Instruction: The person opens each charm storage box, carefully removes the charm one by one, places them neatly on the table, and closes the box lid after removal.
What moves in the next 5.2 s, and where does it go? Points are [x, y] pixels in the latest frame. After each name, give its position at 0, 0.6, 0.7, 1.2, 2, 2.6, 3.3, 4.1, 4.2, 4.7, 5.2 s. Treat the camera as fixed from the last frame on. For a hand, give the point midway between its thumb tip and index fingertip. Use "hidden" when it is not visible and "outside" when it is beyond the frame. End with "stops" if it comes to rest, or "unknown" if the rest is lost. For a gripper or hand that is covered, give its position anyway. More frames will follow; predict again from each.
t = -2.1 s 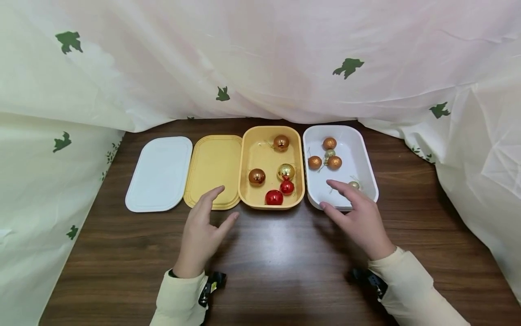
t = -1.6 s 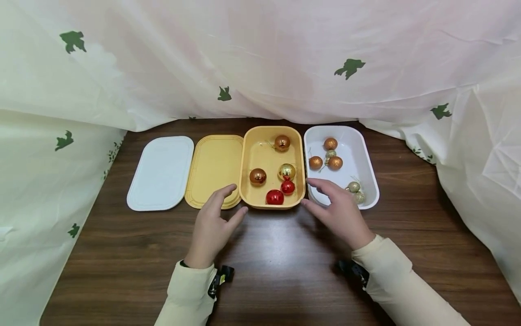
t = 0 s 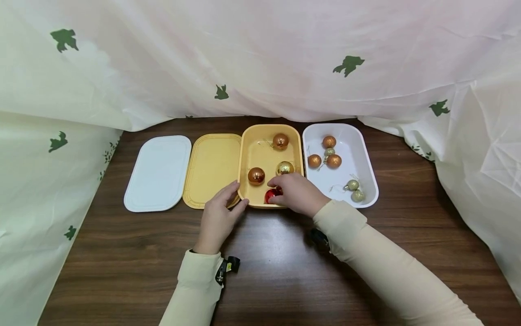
large shiny red bauble: [272, 196] [272, 194] [272, 193] [271, 191] [273, 192] [265, 214] [256, 224] [246, 218] stops
right hand: [271, 194] [270, 195] [270, 195] [271, 194] [276, 192] [269, 217] [258, 226] [264, 225] [269, 225] [290, 198] [284, 186]

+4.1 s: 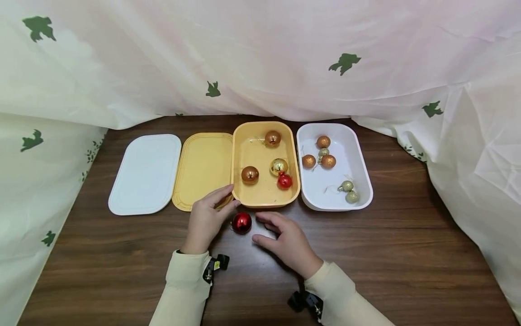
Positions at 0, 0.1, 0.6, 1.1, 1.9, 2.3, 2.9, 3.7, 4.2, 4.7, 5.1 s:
small shiny red bauble: [284, 181] [284, 181] [284, 181] [284, 181] [280, 186] hidden hidden [271, 180] [270, 185] [267, 199] [263, 212]
right hand: [257, 228] [263, 228] [284, 200] [278, 187] [277, 186] [282, 183] [284, 181] [273, 181] [273, 186] [272, 200] [269, 215]

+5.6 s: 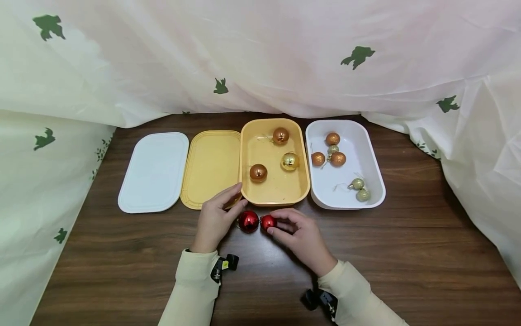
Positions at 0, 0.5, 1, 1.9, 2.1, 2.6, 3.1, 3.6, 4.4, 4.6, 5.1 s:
right hand: [272, 226] [272, 225] [272, 226] [275, 223] [277, 224] [283, 223] [284, 204] [274, 187] [263, 175] [261, 173] [257, 169]

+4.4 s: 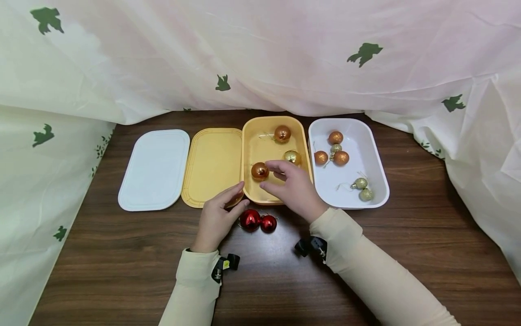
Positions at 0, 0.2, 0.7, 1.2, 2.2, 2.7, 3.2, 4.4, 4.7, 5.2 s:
shiny copper bauble: [260, 171] [260, 171] [259, 171] [259, 172] [262, 175] [266, 188] [274, 203] [285, 216] stops
right hand: [266, 175] [264, 172] [260, 168] [261, 171] [267, 174] [271, 190] [280, 207] [292, 219] [292, 219] [299, 218]

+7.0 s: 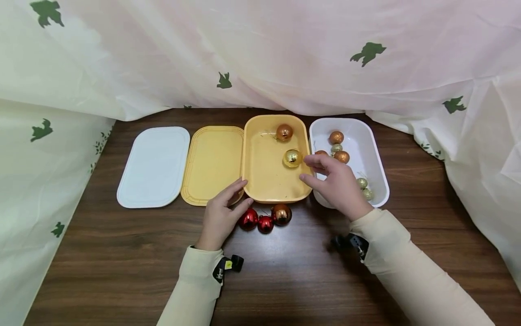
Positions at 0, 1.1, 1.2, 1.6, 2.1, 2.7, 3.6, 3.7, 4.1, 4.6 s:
shiny gold bauble: [292, 158] [292, 158] [292, 158] [288, 158] [286, 157] [282, 158] [274, 162] [273, 162] [276, 158] [285, 167]
right hand: [308, 168] [296, 153] [292, 152] [287, 153] [284, 153] [283, 154] [278, 162] [277, 161] [280, 158] [291, 169]

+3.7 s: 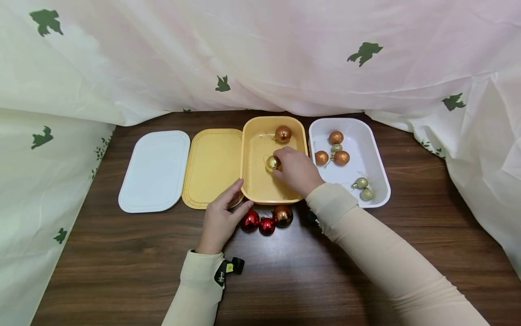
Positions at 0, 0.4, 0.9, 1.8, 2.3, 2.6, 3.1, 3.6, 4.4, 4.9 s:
shiny gold bauble: [273, 164] [275, 160] [284, 168] [295, 177] [292, 197] [279, 212] [253, 236] stops
right hand: [277, 163] [280, 160] [290, 170] [302, 180] [297, 200] [283, 215] [256, 240] [253, 243] [256, 237] [255, 236]

